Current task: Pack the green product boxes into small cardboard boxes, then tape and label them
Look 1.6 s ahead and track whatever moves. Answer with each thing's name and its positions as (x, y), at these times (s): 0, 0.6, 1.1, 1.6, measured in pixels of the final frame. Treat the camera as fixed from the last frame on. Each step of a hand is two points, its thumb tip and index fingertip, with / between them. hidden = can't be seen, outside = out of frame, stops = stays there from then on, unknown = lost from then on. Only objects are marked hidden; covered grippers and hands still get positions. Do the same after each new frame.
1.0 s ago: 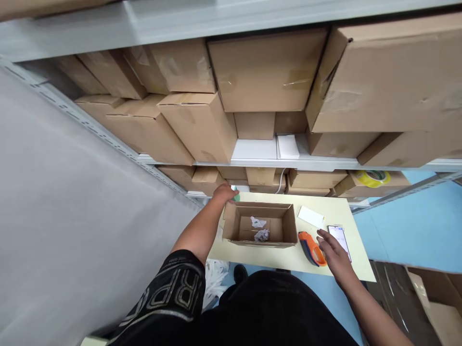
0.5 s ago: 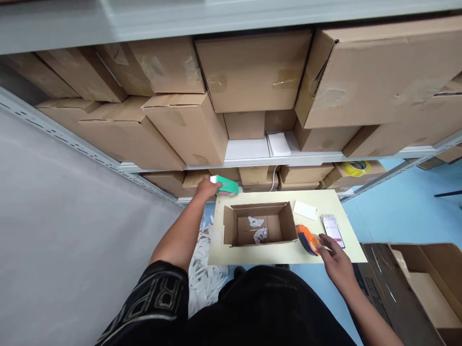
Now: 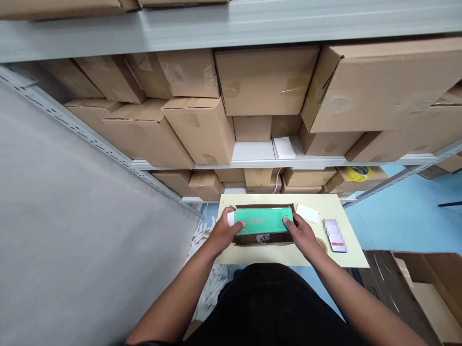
green product box: (261, 220) (265, 230) (256, 239) (256, 239)
left hand: (242, 221)/(237, 213) (253, 231)/(249, 226) (239, 240)/(230, 223) (239, 247)/(221, 232)
right hand: (284, 218)/(281, 216) (280, 230)/(282, 226) (299, 236)/(302, 226) (291, 239)/(290, 234)

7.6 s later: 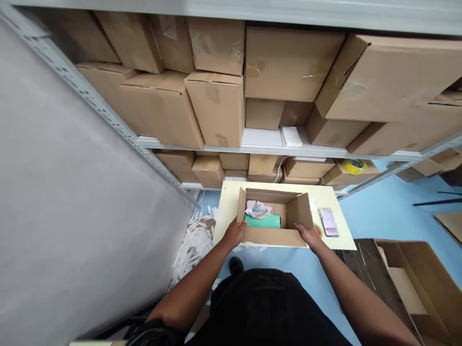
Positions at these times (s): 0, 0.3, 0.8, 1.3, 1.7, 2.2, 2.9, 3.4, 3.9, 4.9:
small cardboard box: (274, 217) (272, 213) stops
orange and blue tape dispenser: (317, 231) (317, 231) (317, 231) (317, 231) (317, 231) (317, 231) (307, 224) (317, 215) (277, 200) (272, 200)
left hand: (247, 220)/(248, 220) (246, 214)/(245, 206) (247, 213)/(252, 209) (252, 214)/(256, 204) (248, 200)/(252, 198) (256, 189)/(257, 191) (256, 204)/(261, 200) (258, 204)/(261, 200) (256, 197)/(258, 200) (256, 191)/(256, 195)

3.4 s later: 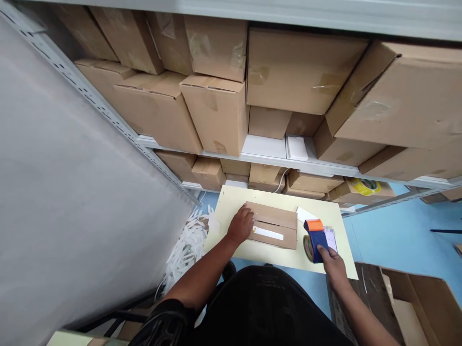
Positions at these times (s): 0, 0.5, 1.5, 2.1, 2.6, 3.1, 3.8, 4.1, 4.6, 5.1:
orange and blue tape dispenser: (315, 240) (271, 220) (266, 220) (280, 223) (281, 224) (279, 223) (286, 224) (300, 225) (340, 239) (316, 233)
left hand: (252, 219)/(256, 215) (250, 213)/(252, 215) (252, 205)/(251, 210) (230, 204)/(231, 208) (231, 211)/(232, 215) (238, 213)/(237, 211) (251, 216)/(250, 203) stops
right hand: (316, 244)/(314, 246) (274, 217)/(279, 225) (268, 218)/(275, 223) (280, 222)/(288, 226) (280, 223)/(289, 228) (278, 222)/(287, 227) (283, 222)/(292, 227) (297, 224)/(307, 230) (336, 237)/(346, 244) (310, 233)/(320, 235)

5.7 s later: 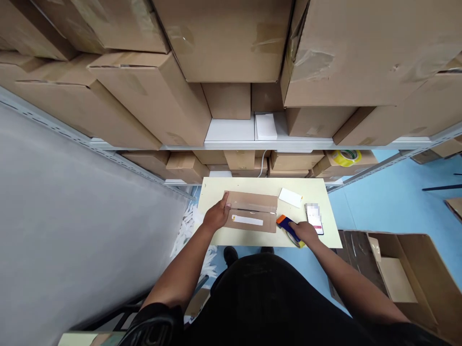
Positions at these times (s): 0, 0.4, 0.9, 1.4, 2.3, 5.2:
orange and blue tape dispenser: (289, 230) (286, 219) (289, 223) (289, 223) (289, 219) (275, 244)
left hand: (229, 204)/(227, 192) (224, 203)/(223, 196) (218, 234)/(225, 218) (222, 229)/(219, 213) (224, 243)/(227, 239) (263, 192)/(271, 185)
right hand: (288, 222)/(295, 234) (283, 225)/(286, 224) (270, 236)/(271, 223) (268, 213)/(267, 215) (289, 228)/(290, 226) (281, 236)/(274, 240)

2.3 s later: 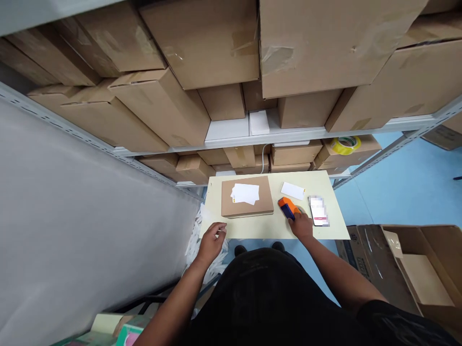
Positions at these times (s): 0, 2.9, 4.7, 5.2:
small cardboard box: (247, 197) (247, 198) (245, 191) (238, 195)
orange and blue tape dispenser: (290, 210) (276, 233) (270, 220) (272, 205)
left hand: (224, 229)/(227, 226) (261, 184)/(269, 176) (258, 221)/(250, 197) (252, 215)/(253, 194)
right hand: (290, 219)/(292, 217) (282, 226)/(275, 230) (276, 215)/(267, 215) (276, 198)/(271, 203)

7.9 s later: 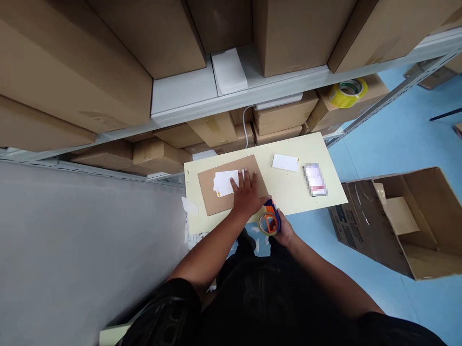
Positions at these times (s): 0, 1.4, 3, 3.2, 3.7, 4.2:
orange and blue tape dispenser: hidden (270, 212) (279, 231) (273, 235) (248, 225) (283, 199)
left hand: (269, 195)/(255, 173) (261, 202)/(249, 181) (251, 206)/(246, 181) (251, 206)/(246, 181) unknown

